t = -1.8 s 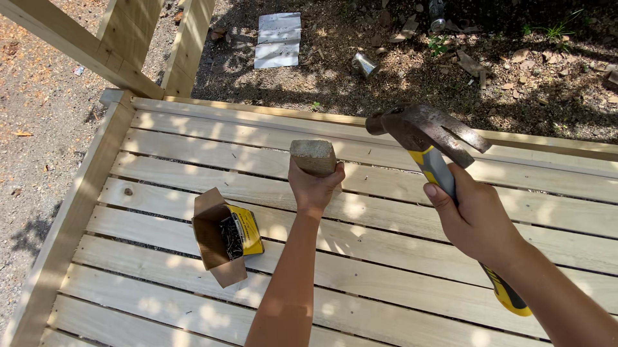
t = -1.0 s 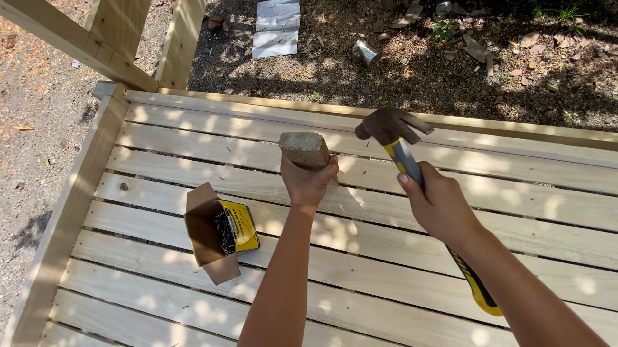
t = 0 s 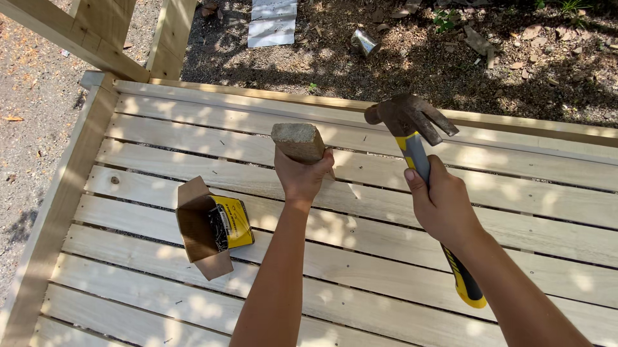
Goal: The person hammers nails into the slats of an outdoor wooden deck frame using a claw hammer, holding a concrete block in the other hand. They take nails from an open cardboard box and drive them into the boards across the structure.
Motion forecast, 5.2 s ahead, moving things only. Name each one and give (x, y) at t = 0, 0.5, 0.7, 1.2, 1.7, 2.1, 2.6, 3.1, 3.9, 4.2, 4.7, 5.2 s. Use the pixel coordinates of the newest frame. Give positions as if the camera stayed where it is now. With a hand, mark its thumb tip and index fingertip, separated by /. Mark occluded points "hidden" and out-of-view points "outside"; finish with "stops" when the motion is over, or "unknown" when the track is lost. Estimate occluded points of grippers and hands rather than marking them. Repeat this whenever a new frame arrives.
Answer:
claw hammer with yellow, gray and black handle: (425, 183) (419, 179) (394, 185) (403, 189) (411, 192) (412, 189) (415, 186) (418, 183) (467, 209) (511, 214) (402, 232) (454, 245)
tapered wooden block: (300, 145) (294, 146) (288, 151) (292, 151) (299, 60) (330, 234) (311, 340) (311, 340) (326, 278) (318, 252) (305, 177) (311, 109)
open yellow cardboard box of nails: (212, 227) (212, 227) (212, 227) (212, 227) (212, 227) (212, 227) (212, 212) (323, 159) (405, 180) (405, 180) (433, 176) (499, 180)
left hand: (331, 155)/(306, 137) (332, 152)/(306, 134) (332, 150)/(305, 130) (315, 150)/(287, 131) (301, 91)/(253, 60) (361, 224)/(334, 185) (250, 213)/(201, 192) (340, 183)/(325, 163) (354, 215)/(314, 187) (350, 215)/(320, 188) (326, 153)/(291, 135) (337, 108)/(299, 93)
right hand: (410, 178)/(418, 188) (402, 176)/(411, 175) (384, 191)/(400, 197) (393, 187)/(403, 197) (400, 192)/(414, 201) (402, 191)/(416, 200) (404, 184)/(419, 192) (407, 180)/(419, 191) (451, 183)/(460, 197) (493, 188)/(495, 204) (389, 222)/(396, 229) (440, 230)/(443, 245)

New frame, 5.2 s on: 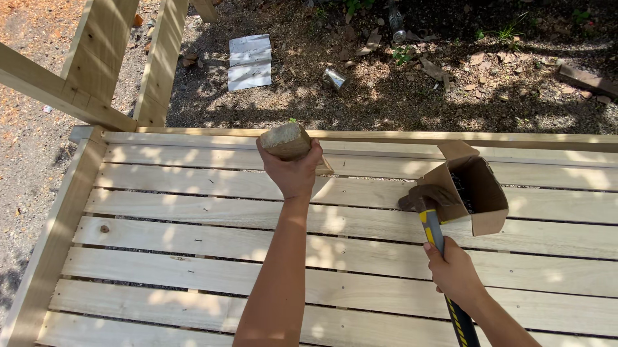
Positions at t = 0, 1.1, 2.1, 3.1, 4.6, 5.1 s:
claw hammer with yellow, gray and black handle: (440, 255) (397, 194) (393, 200) (386, 197) (388, 225) (396, 221)
tapered wooden block: (292, 147) (331, 157) (311, 148) (314, 149) (298, 158) (315, 182)
left hand: (316, 140)/(280, 130) (344, 157)/(320, 144) (336, 152)/(310, 138) (335, 149)/(308, 136) (303, 172)/(271, 152) (316, 180)/(280, 168)
right hand: (425, 242)/(431, 257) (373, 188)/(387, 188) (373, 179)/(385, 190) (369, 181)/(381, 188) (375, 215)/(385, 223) (381, 208)/(391, 217)

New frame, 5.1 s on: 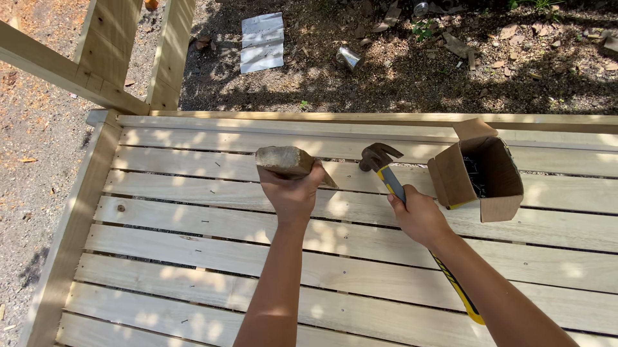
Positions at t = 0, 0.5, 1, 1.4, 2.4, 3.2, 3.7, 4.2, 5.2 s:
claw hammer with yellow, gray and black handle: (406, 207) (443, 166) (411, 208) (419, 209) (415, 229) (409, 229) (406, 193) (362, 203) (303, 234)
tapered wooden block: (293, 165) (314, 161) (325, 163) (329, 159) (265, 166) (268, 141) (176, 156) (163, 155) (171, 181)
left hand: (320, 164)/(284, 152) (340, 163)/(309, 152) (352, 163)/(321, 150) (354, 163)/(324, 149) (272, 159)/(244, 146) (301, 148)/(266, 122) (210, 172)/(167, 134) (183, 151)/(152, 139) (190, 189)/(163, 168)
right hand: (390, 194)/(401, 204) (409, 182)/(423, 180) (392, 202)/(394, 190) (404, 209)/(409, 196) (398, 208)/(403, 220) (392, 211)/(406, 214) (396, 198)/(411, 199) (349, 206)/(366, 202) (298, 240)/(305, 235)

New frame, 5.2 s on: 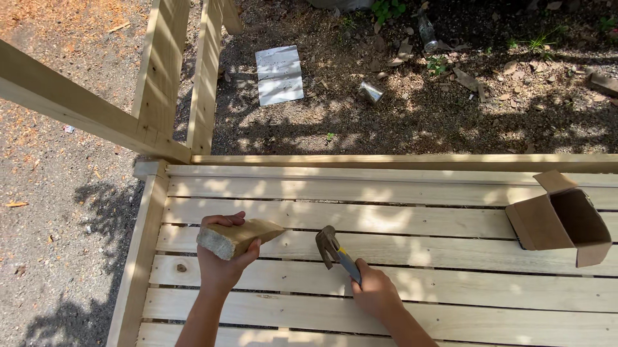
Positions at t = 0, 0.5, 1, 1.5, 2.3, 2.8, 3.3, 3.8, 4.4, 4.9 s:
claw hammer with yellow, gray and black handle: (355, 273) (357, 277) (362, 275) (363, 278) (357, 289) (358, 291) (360, 268) (364, 254) (373, 273) (370, 282)
tapered wooden block: (239, 236) (223, 233) (228, 242) (232, 237) (245, 221) (241, 216) (231, 237) (254, 241) (272, 228) (283, 211)
left hand: (258, 242)/(231, 223) (236, 237)/(209, 219) (245, 244)/(218, 230) (253, 240)/(225, 222) (271, 223)/(243, 209) (268, 221)/(240, 208) (253, 238)/(224, 224) (281, 248)/(254, 229) (275, 233)/(266, 220) (283, 222)/(271, 211)
right hand: (352, 280)/(357, 273) (353, 276)/(357, 277) (358, 276)/(362, 276) (360, 280)/(363, 279) (350, 286)/(356, 283) (351, 286)/(357, 283) (358, 273)/(363, 273) (356, 257)/(366, 253) (359, 286)/(359, 275) (352, 285)/(352, 280)

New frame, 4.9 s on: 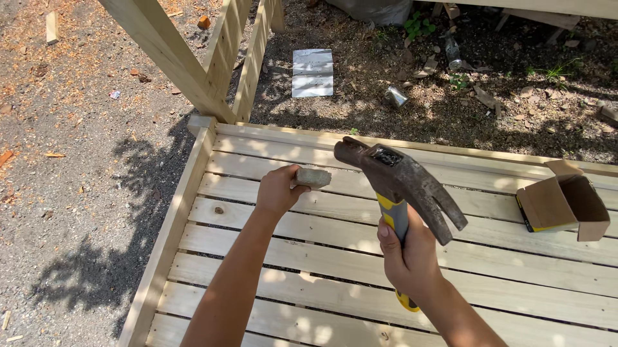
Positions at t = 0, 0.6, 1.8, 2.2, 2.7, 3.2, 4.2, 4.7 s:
claw hammer with yellow, gray and black handle: (398, 220) (393, 169) (346, 195) (386, 222) (560, 205) (558, 214) outside outside
tapered wooden block: (311, 178) (295, 181) (293, 174) (242, 156) (414, 167) (426, 177) (418, 192) (413, 188)
left hand: (309, 189)/(301, 177) (300, 191)/(292, 176) (299, 187)/(289, 168) (256, 150)/(238, 138) (439, 176)/(415, 155) (444, 179)/(418, 169) (416, 205)/(408, 190) (411, 204)/(405, 185)
right hand: (382, 219)/(381, 220) (379, 173)/(388, 170) (340, 200)/(350, 202) (380, 226)/(390, 229) (555, 216)/(573, 222) (535, 200)/(545, 213) outside/(614, 214) outside

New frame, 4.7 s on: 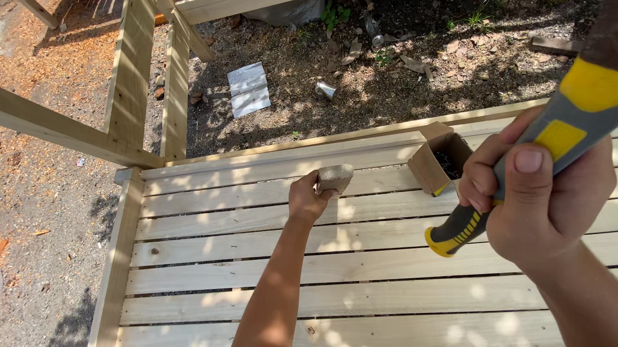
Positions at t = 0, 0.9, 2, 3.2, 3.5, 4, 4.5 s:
claw hammer with yellow, gray and black handle: (541, 149) (434, 173) (382, 200) (383, 205) (386, 205) (409, 180) (437, 162)
tapered wooden block: (334, 179) (332, 182) (330, 186) (272, 197) (283, 190) (315, 174) (330, 176)
left hand: (336, 195)/(327, 178) (334, 191)/(325, 173) (333, 200)/(322, 185) (255, 180)/(250, 181) (285, 178)/(261, 172) (342, 174)/(320, 169) (353, 175)/(327, 175)
right hand: (475, 168)/(467, 167) (419, 170)/(422, 176) (374, 201)/(385, 201) (380, 211)/(387, 210) (381, 209)/(388, 209) (391, 171)/(398, 181) (409, 164)/(414, 166)

